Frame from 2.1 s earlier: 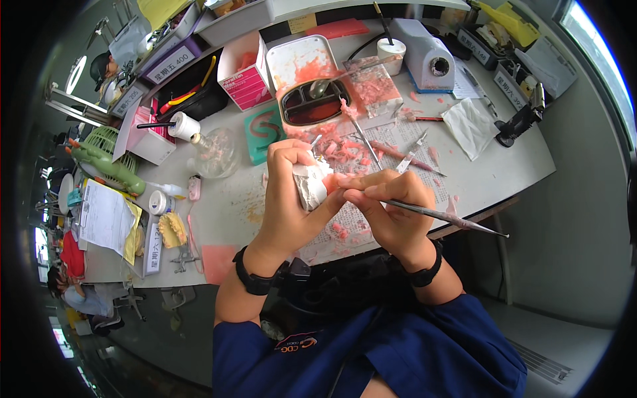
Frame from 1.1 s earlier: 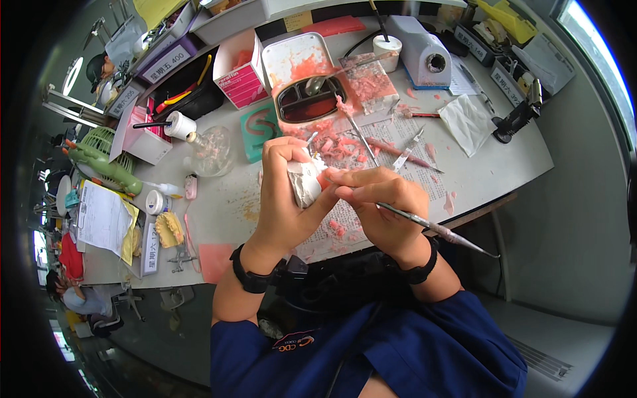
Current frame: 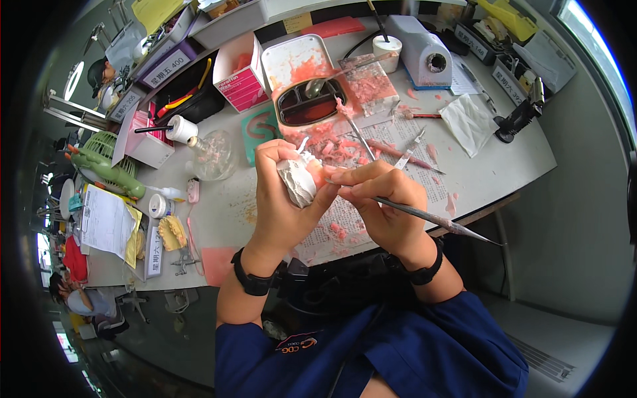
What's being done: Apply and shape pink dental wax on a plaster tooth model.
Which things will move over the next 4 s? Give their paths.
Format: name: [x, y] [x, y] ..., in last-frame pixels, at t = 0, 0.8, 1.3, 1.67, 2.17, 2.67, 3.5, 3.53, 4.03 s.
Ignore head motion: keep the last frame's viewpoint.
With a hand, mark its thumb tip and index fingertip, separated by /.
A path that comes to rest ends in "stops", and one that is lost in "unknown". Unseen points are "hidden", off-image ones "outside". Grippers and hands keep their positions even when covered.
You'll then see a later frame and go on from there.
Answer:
double-ended metal wax carver with wax-coated grip: [418, 213] [423, 200] [421, 210] [415, 214] [433, 189] [421, 210] [423, 209] [422, 209] [425, 199]
right hand: [341, 192]/[356, 192] [345, 190]/[366, 188] [342, 192]/[356, 192] [336, 194]/[355, 197] [355, 185]/[380, 179] [341, 192]/[358, 191] [345, 184]/[363, 187] [345, 182]/[363, 187] [349, 191]/[367, 192]

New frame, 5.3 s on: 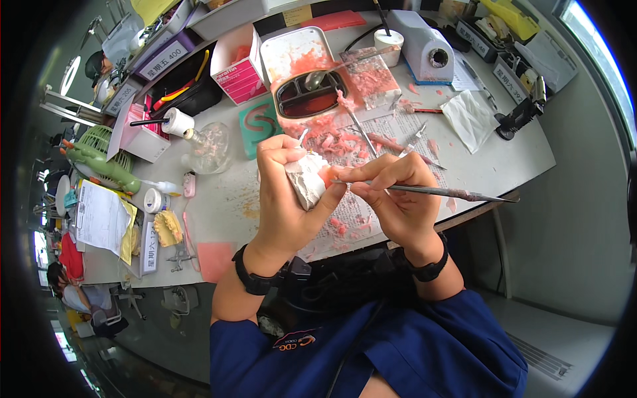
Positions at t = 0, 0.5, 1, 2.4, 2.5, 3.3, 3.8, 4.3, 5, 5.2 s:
double-ended metal wax carver with wax-coated grip: [428, 190] [424, 206] [449, 192] [419, 216] [418, 216] [428, 207] [418, 225] [432, 198] [432, 182] [428, 196]
left hand: [343, 184]/[297, 153] [345, 187]/[297, 154] [356, 207]/[289, 150] [339, 182]/[289, 150] [339, 182]/[289, 150] [342, 183]/[292, 151] [343, 185]/[291, 151] [344, 185]/[292, 151] [348, 193]/[291, 145] [338, 183]/[302, 133]
right hand: [353, 188]/[374, 185] [343, 190]/[369, 192] [389, 182]/[408, 172] [341, 194]/[353, 192] [340, 193]/[353, 191] [347, 191]/[366, 192] [340, 191]/[357, 195] [348, 187]/[372, 186] [380, 180]/[387, 159] [361, 193]/[368, 185]

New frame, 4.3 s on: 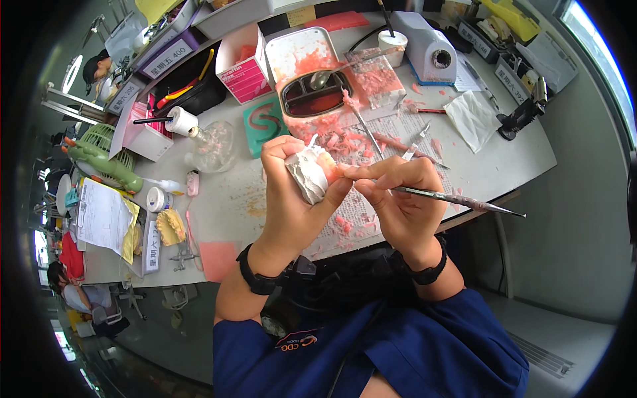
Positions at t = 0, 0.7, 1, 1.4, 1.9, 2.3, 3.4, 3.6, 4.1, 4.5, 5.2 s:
double-ended metal wax carver with wax-coated grip: [438, 196] [438, 180] [434, 194] [434, 197] [433, 207] [437, 200] [438, 205] [459, 249] [428, 190] [425, 185] [431, 191]
left hand: [350, 184]/[299, 150] [354, 191]/[298, 144] [345, 181]/[309, 132] [351, 188]/[320, 139] [348, 188]/[316, 139] [351, 188]/[322, 141] [354, 198]/[320, 145] [353, 212]/[306, 140] [345, 187]/[310, 146] stops
right hand: [355, 185]/[379, 184] [387, 178]/[394, 158] [368, 191]/[376, 183] [361, 188]/[380, 186] [357, 193]/[374, 193] [356, 190]/[376, 190] [351, 199]/[367, 198] [358, 226]/[371, 223] [354, 186]/[371, 185] stops

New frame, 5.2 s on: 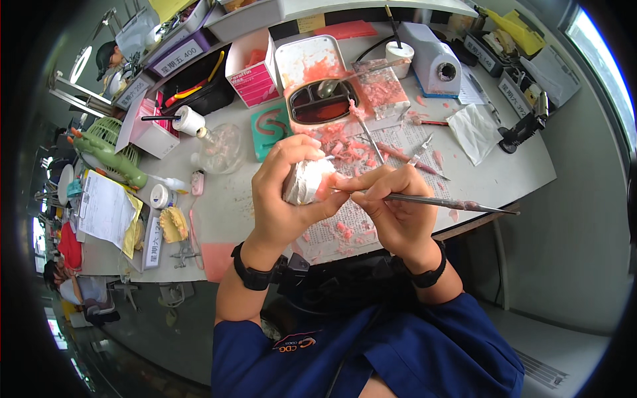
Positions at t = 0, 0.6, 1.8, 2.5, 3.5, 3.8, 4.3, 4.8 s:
double-ended metal wax carver with wax-coated grip: [430, 201] [444, 204] [426, 222] [442, 202] [443, 195] [431, 206] [432, 206] [424, 216]
left hand: [346, 194]/[317, 157] [348, 213]/[298, 148] [343, 191]/[299, 155] [345, 192]/[301, 155] [345, 194]/[301, 159] [347, 193]/[303, 160] stops
right hand: [354, 195]/[368, 194] [369, 195]/[396, 192] [344, 201]/[364, 202] [363, 194]/[389, 189] [382, 184]/[405, 185] [353, 200]/[375, 197] [361, 196]/[381, 193] [346, 200]/[368, 201]

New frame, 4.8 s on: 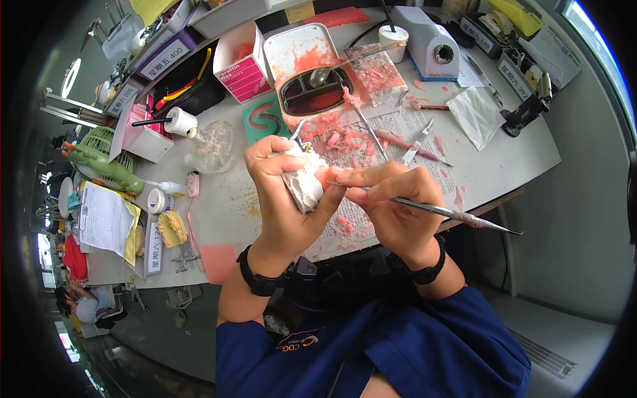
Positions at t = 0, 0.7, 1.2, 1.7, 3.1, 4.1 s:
white plaster tooth model with pink wax: [306, 179] [306, 182] [303, 187] [305, 186] [308, 181] [300, 164]
double-ended metal wax carver with wax-coated grip: [430, 208] [432, 195] [436, 203] [431, 208] [461, 201] hidden
left hand: [342, 186]/[296, 158] [345, 187]/[298, 164] [343, 189]/[297, 169] [344, 190]/[298, 170] [362, 230]/[298, 164] [333, 178]/[290, 144]
right hand: [345, 195]/[369, 194] [352, 196]/[377, 192] [360, 197]/[385, 191] [345, 197]/[369, 197] [415, 210]/[423, 180] [424, 125]/[419, 118]

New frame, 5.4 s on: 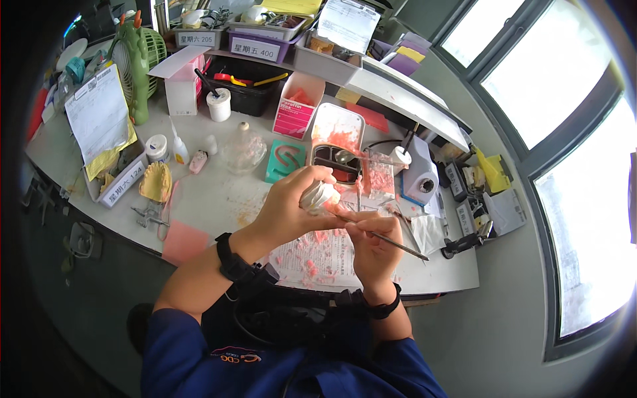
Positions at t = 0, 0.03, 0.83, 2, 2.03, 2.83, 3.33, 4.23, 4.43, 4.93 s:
white plaster tooth model with pink wax: [320, 198] [319, 198] [315, 197] [315, 193] [315, 193] [315, 214] [314, 215] [314, 217] stops
flat steel wax knife: [383, 238] [382, 238] [377, 242] [371, 232] [371, 232] [378, 254] [378, 258] [396, 269] [380, 272] [375, 274]
left hand: [344, 229]/[330, 179] [345, 227]/[330, 180] [337, 228]/[325, 184] [338, 225]/[323, 179] [338, 226]/[323, 179] [336, 230]/[335, 201] [335, 232]/[334, 202] [330, 258]/[326, 203] [332, 261]/[329, 207] [332, 259]/[329, 209]
right hand: [346, 225]/[361, 224] [345, 225]/[359, 224] [340, 228]/[357, 229] [341, 220]/[355, 219] [341, 221]/[354, 219] [343, 233]/[355, 232] [341, 238]/[354, 240] [361, 266]/[385, 265] [340, 252]/[362, 253] [335, 251]/[355, 254]

